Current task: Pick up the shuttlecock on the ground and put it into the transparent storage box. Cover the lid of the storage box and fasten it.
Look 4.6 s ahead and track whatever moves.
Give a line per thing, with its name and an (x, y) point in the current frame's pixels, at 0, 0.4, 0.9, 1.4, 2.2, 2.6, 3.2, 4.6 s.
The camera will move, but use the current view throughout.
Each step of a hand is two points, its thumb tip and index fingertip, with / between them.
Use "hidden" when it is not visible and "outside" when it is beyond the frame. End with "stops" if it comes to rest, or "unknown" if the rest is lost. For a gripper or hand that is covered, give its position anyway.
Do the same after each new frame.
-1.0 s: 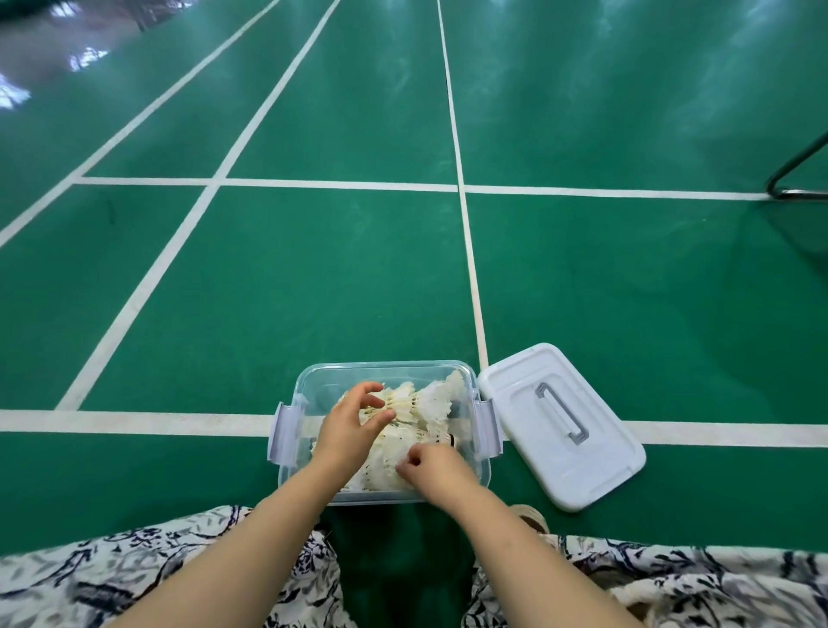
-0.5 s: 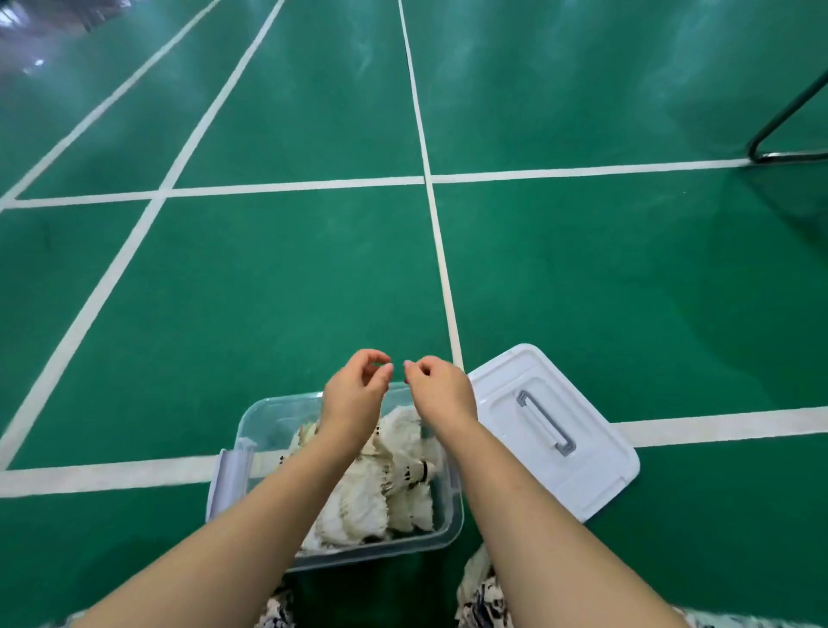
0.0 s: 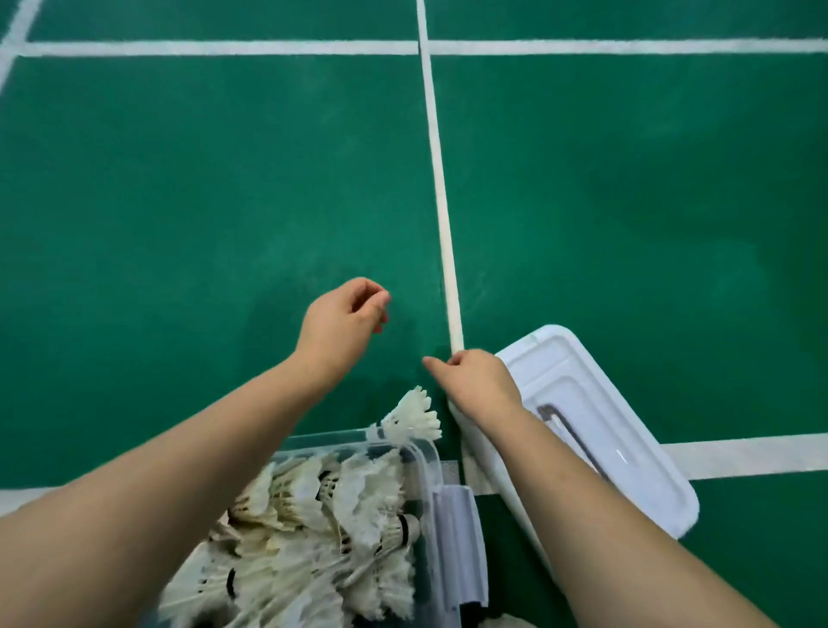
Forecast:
white feather shuttlecock: (408, 418) (404, 424) (410, 356) (310, 583) hidden hidden hidden hidden
white box lid with gray handle: (578, 440) (578, 440) (578, 440) (578, 440) (578, 440) (578, 440) (573, 449) (288, 562)
left hand: (385, 293)/(391, 306) (389, 309)/(406, 305) (377, 309)/(392, 307) (235, 513)/(250, 504) (330, 579)/(350, 516) (564, 474)/(564, 400) (525, 489)/(536, 423) (86, 610)/(78, 544)
right hand: (424, 355)/(445, 387) (395, 390)/(427, 408) (406, 332)/(423, 356) (321, 552)/(341, 581) outside (558, 449)/(553, 466) (581, 433)/(568, 435) (233, 559)/(232, 542)

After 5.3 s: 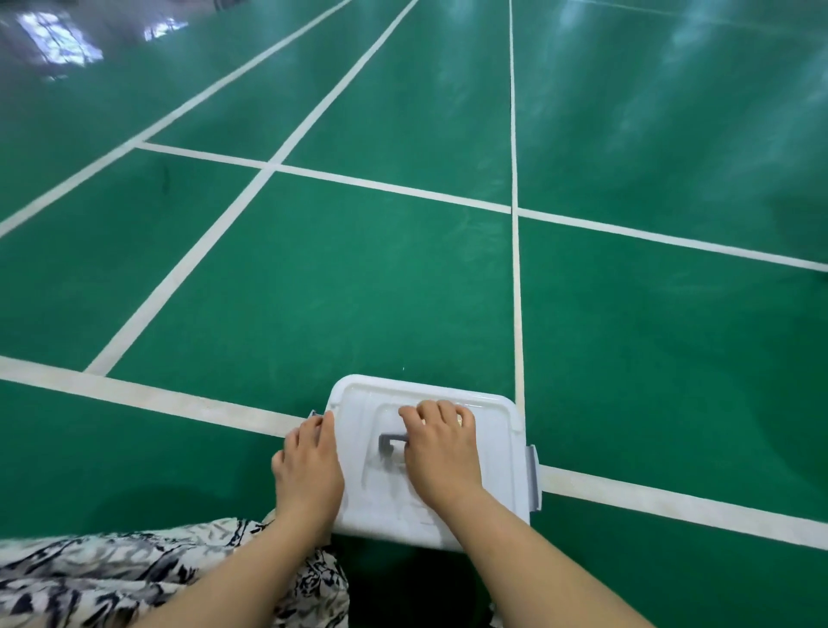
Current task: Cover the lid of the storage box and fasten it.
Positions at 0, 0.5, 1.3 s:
left hand: (323, 448)/(325, 408) (328, 441)/(277, 429) (325, 434)/(312, 454)
right hand: (420, 457)/(408, 432) (469, 441)/(518, 410) (514, 446)/(522, 479)

